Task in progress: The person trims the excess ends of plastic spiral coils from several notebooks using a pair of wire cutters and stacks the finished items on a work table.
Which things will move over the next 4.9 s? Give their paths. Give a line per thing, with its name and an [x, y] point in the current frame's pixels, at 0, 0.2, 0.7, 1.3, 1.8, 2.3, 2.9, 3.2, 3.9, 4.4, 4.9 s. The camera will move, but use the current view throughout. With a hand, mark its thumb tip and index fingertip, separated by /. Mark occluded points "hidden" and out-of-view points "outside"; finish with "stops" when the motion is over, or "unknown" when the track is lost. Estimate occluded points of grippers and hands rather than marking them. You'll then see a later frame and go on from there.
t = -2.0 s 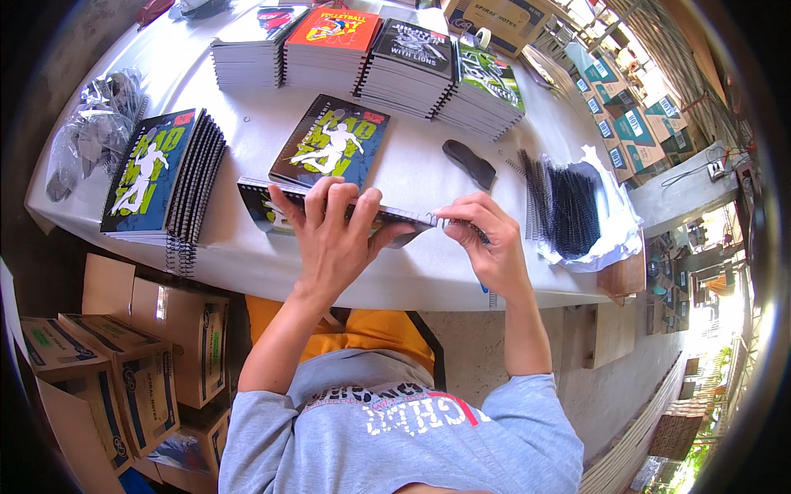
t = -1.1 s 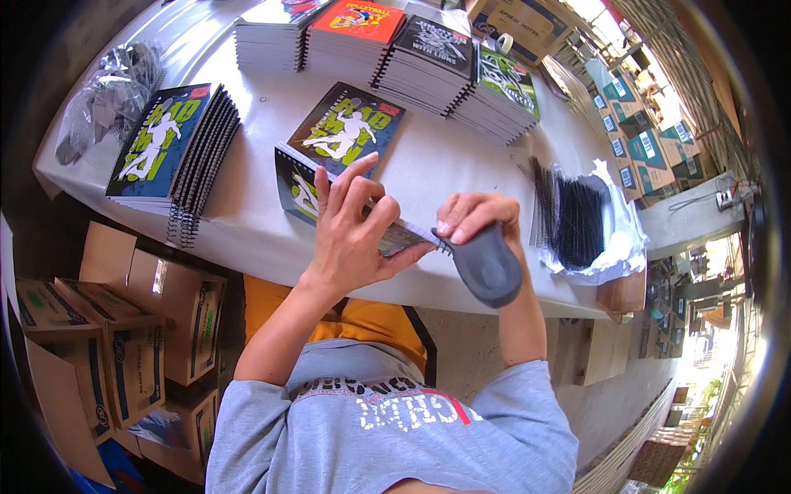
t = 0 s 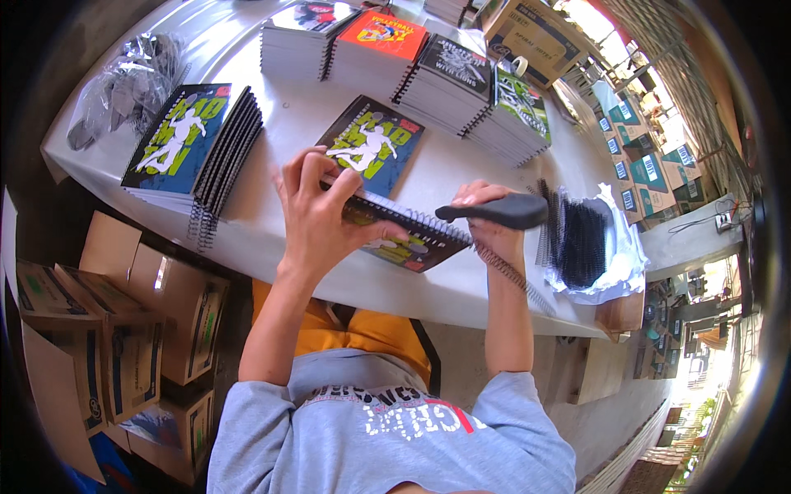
badminton cover notebook: [389, 231] [395, 235] [397, 226] [401, 232] [408, 251] [404, 249] [389, 237] [408, 243] stops
black rubber pad: [497, 211] [494, 220] [652, 251] [616, 308] [560, 212] [482, 226] [429, 235] [455, 201] [448, 183] [414, 194] [459, 166]
black spiral coil: [476, 247] [476, 243] [462, 210] [472, 231] [473, 256] [461, 263] [446, 266] [455, 250] [452, 239] [453, 240] [443, 230]
left hand: [398, 233]/[358, 181] [405, 229]/[363, 197] [408, 218]/[403, 205] [387, 221]/[376, 215] [412, 247]/[399, 225] [412, 248]/[384, 216] [404, 241]/[372, 199] [405, 237]/[370, 193] [405, 222]/[368, 171] [401, 223]/[350, 167] [387, 198]/[360, 170]
right hand: [462, 215]/[460, 202] [454, 206]/[446, 193] [615, 265]/[639, 245] [561, 320]/[601, 300] [542, 226]/[544, 195] [444, 229]/[441, 215] [426, 216]/[416, 200] [428, 206]/[418, 190] [424, 189]/[415, 175] [407, 190]/[400, 175] [469, 184]/[476, 158]

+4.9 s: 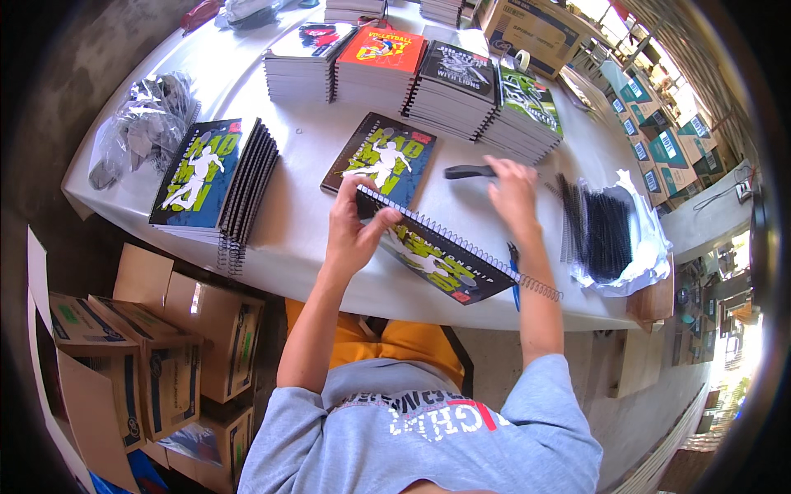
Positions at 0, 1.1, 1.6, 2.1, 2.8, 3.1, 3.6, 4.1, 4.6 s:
badminton cover notebook: [430, 256] [400, 246] [402, 221] [181, 188] [191, 191] [208, 171] [203, 181] [198, 174] [198, 174]
badminton cover notebook: [381, 161] [381, 161] [381, 161] [381, 161] [381, 161] [381, 161] [381, 161] [381, 161] [413, 165]
blue-handled wire cutters: [513, 262] [446, 277] [507, 264] [511, 279] stops
black spiral coil: [457, 240] [441, 187] [408, 177] [141, 146] [234, 182] [251, 178] [242, 200] [231, 188] [231, 188]
left hand: [400, 214]/[372, 190] [410, 223]/[405, 201] [337, 204]/[336, 182] [130, 233]/[131, 217] [161, 225]/[148, 218] [174, 201]/[152, 201] [152, 211]/[157, 202] [126, 239]/[125, 234] [336, 172]/[311, 149]
right hand: [484, 188]/[487, 161] [434, 290]/[435, 253] [490, 268]/[508, 246] [306, 105]/[327, 68] [141, 190]/[123, 168] [240, 128]/[249, 108] [246, 126]/[249, 119] [354, 127]/[382, 101] [427, 167]/[437, 158]

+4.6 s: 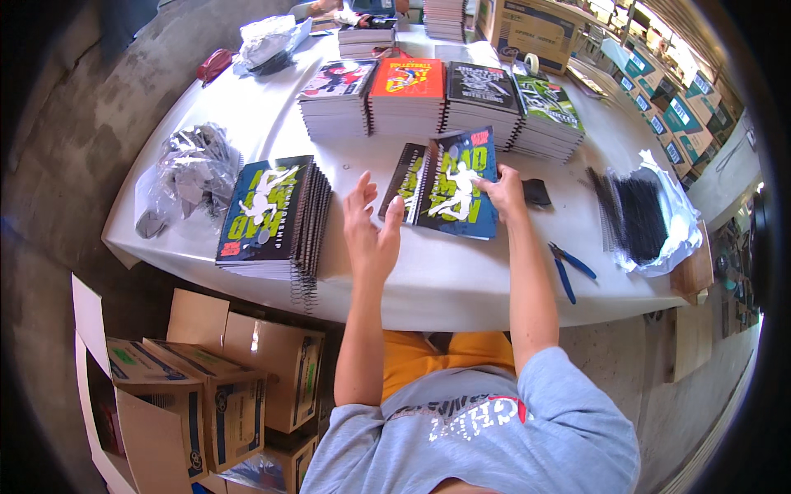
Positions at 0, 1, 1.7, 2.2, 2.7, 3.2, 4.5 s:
badminton cover notebook: [459, 183] [444, 260] [432, 243] [431, 234] [431, 234] [431, 228] [429, 260]
black rubber pad: [535, 193] [535, 193] [535, 193] [535, 193] [535, 193] [535, 193] [542, 164]
black spiral coil: hidden hidden [589, 196] [543, 224] [537, 226] [539, 233] [540, 274]
left hand: [397, 199]/[369, 181] [519, 266]/[474, 242] [506, 247]/[477, 227] [500, 239]/[481, 215] [501, 237]/[493, 203] [507, 237]/[494, 190] [503, 265]/[461, 258]
right hand: [471, 183]/[478, 173] [591, 172]/[578, 142] [594, 187]/[591, 163] [522, 224]/[520, 216] [515, 229]/[507, 222] [514, 239]/[510, 228] [540, 187]/[532, 174]

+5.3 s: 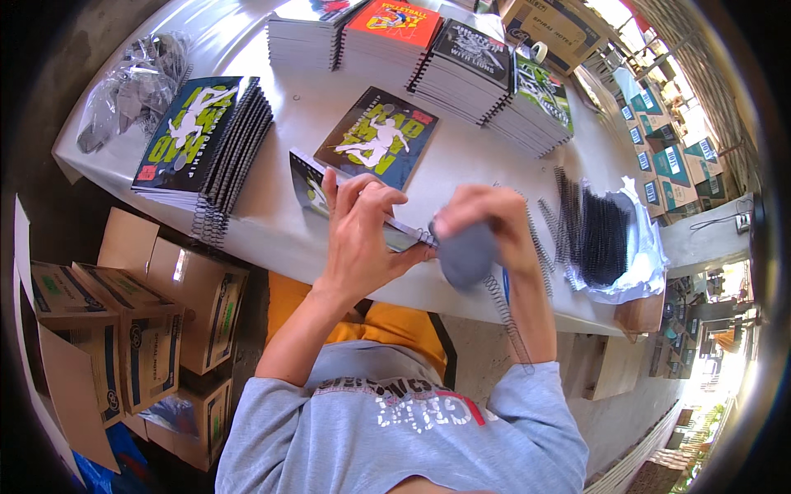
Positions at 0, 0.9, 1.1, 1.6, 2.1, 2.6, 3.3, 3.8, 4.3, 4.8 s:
badminton cover notebook: [352, 210] [376, 222] [382, 220] [388, 227] [388, 224] [409, 212] [395, 250] [400, 244] stops
black rubber pad: [466, 253] [444, 209] [438, 222] [403, 168] [381, 153] [646, 154] [649, 247] [405, 205] [390, 164] [423, 161]
black spiral coil: [497, 296] [469, 240] [472, 252] [441, 234] [437, 221] [443, 191] [428, 249] [430, 260] [429, 240] [426, 235]
left hand: [439, 254]/[401, 206] [403, 221]/[350, 178] [400, 227]/[351, 182] [390, 223]/[329, 174] [384, 213]/[327, 168] [401, 210]/[358, 173] [395, 232]/[351, 165] [390, 232]/[347, 170] [388, 231]/[347, 169] [344, 174]/[332, 169]
right hand: [457, 227]/[453, 224] [439, 199]/[429, 187] [427, 191]/[413, 179] [404, 187]/[386, 173] [382, 172]/[369, 156] [610, 179]/[613, 160] [598, 269]/[608, 225] [414, 200]/[398, 188] [396, 179]/[382, 164] [477, 205]/[494, 167]

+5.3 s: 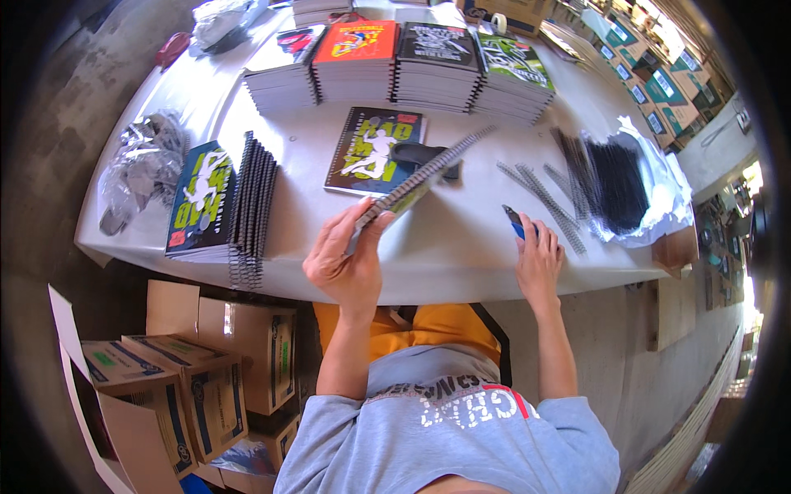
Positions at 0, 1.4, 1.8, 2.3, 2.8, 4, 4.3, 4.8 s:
badminton cover notebook: [408, 195] [320, 207] [201, 209] [203, 196] stops
badminton cover notebook: [374, 151] [374, 151] [374, 151] [374, 151] [365, 172] [386, 225] [379, 229] [393, 221]
blue-handled wire cutters: [517, 225] [515, 241] stops
black spiral coil: [426, 170] [317, 145] [172, 203] [174, 196] stops
black spiral coil: hidden hidden hidden hidden hidden [550, 201] [550, 201] [551, 169]
left hand: [381, 215]/[359, 199] [223, 252]/[200, 241] [161, 250]/[155, 242] [150, 289]/[143, 280] [388, 241]/[359, 208] [365, 245]/[314, 221] [411, 218]/[369, 198] [453, 220]/[456, 205]
right hand: [517, 241]/[528, 215] [415, 181]/[425, 131] [226, 143]/[229, 133] [332, 112]/[332, 96] [386, 148]/[405, 130] [429, 243]/[446, 205] [427, 246]/[442, 215] [557, 165]/[551, 148]

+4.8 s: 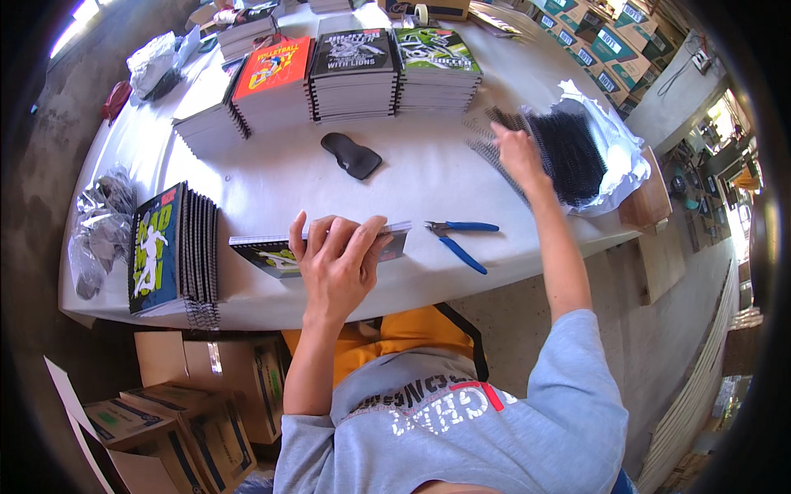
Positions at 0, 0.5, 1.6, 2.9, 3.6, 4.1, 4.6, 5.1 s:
badminton cover notebook: [319, 249] [307, 255] [299, 258] [292, 269] [279, 271] [266, 275] [253, 300] [257, 293]
black rubber pad: [351, 156] [351, 156] [351, 156] [375, 155] [466, 252] [380, 219] [371, 197] [355, 195]
black spiral coil: [494, 154] [430, 223] [425, 234] [445, 255] [464, 297] [416, 268] [379, 252] [356, 247]
left hand: [383, 235]/[381, 220] [388, 243]/[390, 217] [407, 244]/[389, 218] [408, 253]/[365, 244] [402, 256]/[352, 252] [402, 261]/[329, 215] [349, 251]/[291, 241] [352, 253]/[293, 240]
right hand: [502, 148]/[494, 132] [440, 221]/[416, 207] [432, 237]/[413, 228] [394, 161]/[384, 143] [415, 221]/[403, 226] [388, 223]/[375, 215] [372, 203]/[352, 196] [355, 206]/[337, 202]

